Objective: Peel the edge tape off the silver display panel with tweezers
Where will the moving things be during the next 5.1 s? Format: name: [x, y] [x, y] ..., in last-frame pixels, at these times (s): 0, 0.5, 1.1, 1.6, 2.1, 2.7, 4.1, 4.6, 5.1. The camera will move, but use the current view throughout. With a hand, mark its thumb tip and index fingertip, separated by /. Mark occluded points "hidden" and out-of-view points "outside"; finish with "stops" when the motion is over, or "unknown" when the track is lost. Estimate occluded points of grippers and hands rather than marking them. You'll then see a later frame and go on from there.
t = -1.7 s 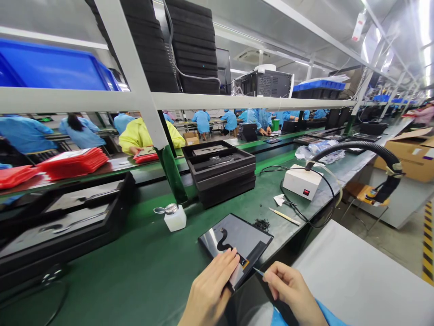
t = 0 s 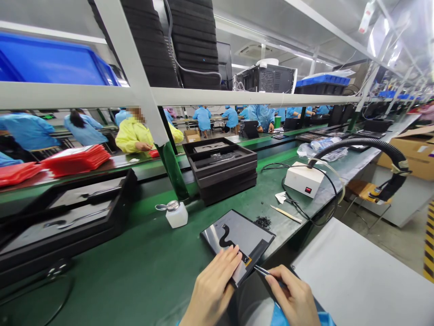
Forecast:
silver display panel: [238, 243] [238, 242] [238, 243] [235, 248] [235, 251] [234, 251] [233, 249] [238, 250] [238, 252]
metal tweezers: [266, 273] [267, 272] [267, 273] [258, 293] [256, 299] [258, 300] [250, 296] [264, 293] [265, 294]
left hand: [222, 274]/[242, 256] [221, 274]/[243, 256] [220, 275]/[243, 255] [217, 286]/[241, 262] [252, 311]/[253, 301] [252, 288]/[253, 291] [232, 290]/[247, 292] [261, 295]/[263, 285] [263, 287]/[261, 284]
right hand: [270, 277]/[266, 283] [272, 276]/[267, 281] [272, 276]/[268, 283] [259, 287]/[258, 304] [255, 291]/[256, 307] [256, 294]/[260, 307] [253, 294]/[251, 310] [266, 287]/[262, 303] [265, 294]/[267, 313]

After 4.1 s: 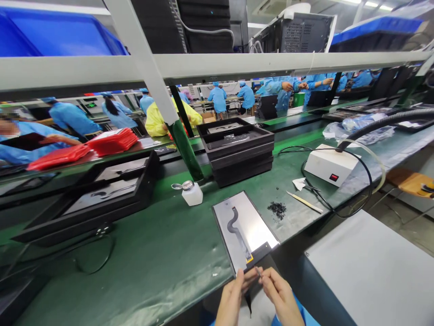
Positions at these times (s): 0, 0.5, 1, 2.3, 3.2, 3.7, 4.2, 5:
metal tweezers: [260, 276] [274, 276] [276, 277] [272, 281] [270, 285] [270, 287] [267, 289] [265, 297]
left hand: [243, 269]/[258, 271] [272, 278]/[274, 268] [273, 271]/[272, 266] [272, 276]/[270, 274] [268, 275]/[265, 272] [268, 277]/[266, 275] [268, 280]/[266, 278] [262, 280]/[262, 280]
right hand: [263, 275]/[260, 287] [277, 271]/[272, 283] [275, 277]/[276, 293] [271, 286]/[272, 296] [271, 287]/[271, 297] [270, 290]/[270, 303] [269, 291]/[267, 305] [265, 296]/[265, 306]

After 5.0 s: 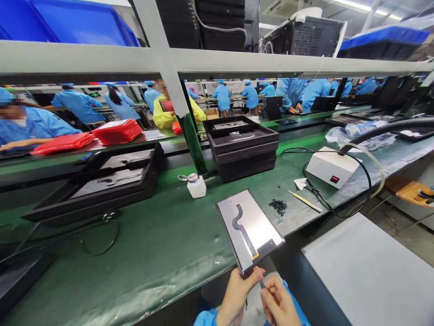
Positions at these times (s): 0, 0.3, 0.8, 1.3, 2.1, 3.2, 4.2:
metal tweezers: [263, 286] [261, 290] [259, 282] [276, 279] [276, 284] [272, 284] [270, 286]
left hand: [262, 270]/[260, 271] [259, 275]/[262, 274] [241, 263]/[256, 270] [277, 273]/[280, 268] [273, 268]/[274, 269] [274, 270]/[274, 272] [271, 269]/[271, 272]
right hand: [264, 284]/[263, 295] [262, 284]/[253, 298] [263, 280]/[256, 293] [279, 271]/[268, 280] [277, 272]/[271, 284] [274, 282]/[272, 292] [272, 287]/[271, 294]

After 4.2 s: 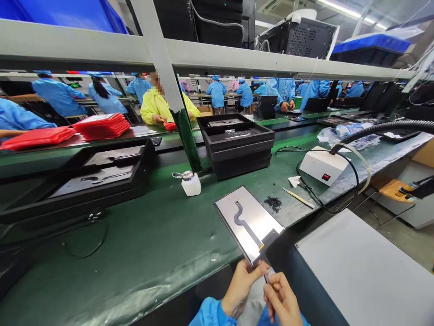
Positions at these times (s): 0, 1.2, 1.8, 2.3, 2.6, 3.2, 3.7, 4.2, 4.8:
metal tweezers: [266, 281] [263, 275] [262, 273] [277, 276] [274, 279] [274, 281] [272, 281] [270, 281] [267, 283]
left hand: [267, 264]/[266, 267] [264, 271]/[263, 269] [249, 254]/[261, 262] [277, 265]/[280, 264] [280, 265]/[276, 270] [276, 267]/[275, 268] [275, 271]/[272, 273] [271, 268]/[271, 270] [268, 272]/[269, 275]
right hand: [268, 281]/[266, 289] [266, 278]/[259, 290] [265, 272]/[262, 285] [280, 268]/[270, 283] [277, 275]/[275, 287] [277, 275]/[271, 289] [275, 274]/[269, 289] [272, 278]/[267, 291] [268, 277]/[260, 289]

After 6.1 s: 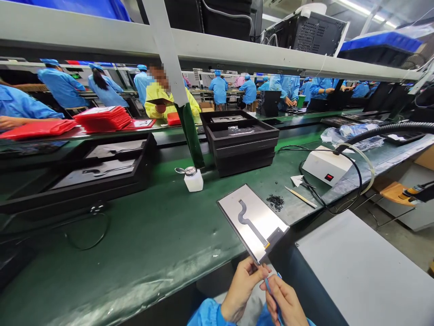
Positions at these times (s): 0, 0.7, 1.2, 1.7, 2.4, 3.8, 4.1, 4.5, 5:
silver display panel: [252, 222] [253, 222] [262, 223] [224, 233] [226, 241] stops
metal tweezers: [268, 285] [272, 275] [294, 270] [278, 263] [278, 257] [279, 261] stops
left hand: [270, 268]/[269, 269] [254, 243]/[268, 249] [277, 244]/[280, 247] [255, 249]/[252, 258] [270, 258]/[272, 250] [277, 252]/[278, 257] [275, 251]/[278, 254] [276, 252]/[279, 255] [275, 254]/[278, 259]
right hand: [270, 279]/[265, 294] [272, 278]/[275, 291] [296, 274]/[296, 286] [281, 268]/[282, 277] [281, 255]/[278, 264] [281, 258]/[277, 272] [280, 259]/[279, 272] [281, 259]/[280, 274] [279, 261]/[277, 276]

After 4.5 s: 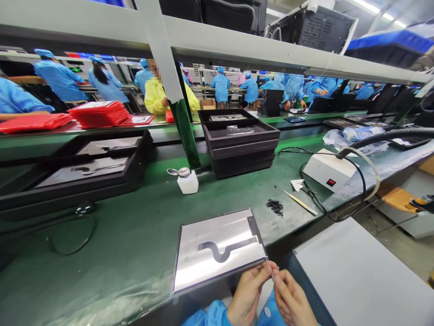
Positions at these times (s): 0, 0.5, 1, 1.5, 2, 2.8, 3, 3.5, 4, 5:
metal tweezers: [273, 276] [272, 276] [270, 270] [271, 268] [273, 267] [279, 264] [280, 264] [284, 262] [288, 260] [296, 258]
left hand: [272, 265]/[275, 267] [272, 267]/[274, 271] [215, 280]/[217, 248] stops
right hand: [277, 272]/[276, 287] [275, 275]/[273, 290] [275, 271]/[269, 283] [276, 269]/[268, 281] [279, 268]/[271, 280] [284, 266]/[275, 276] [285, 266]/[276, 277] [288, 263]/[279, 274] [293, 263]/[282, 273] [301, 260]/[291, 269]

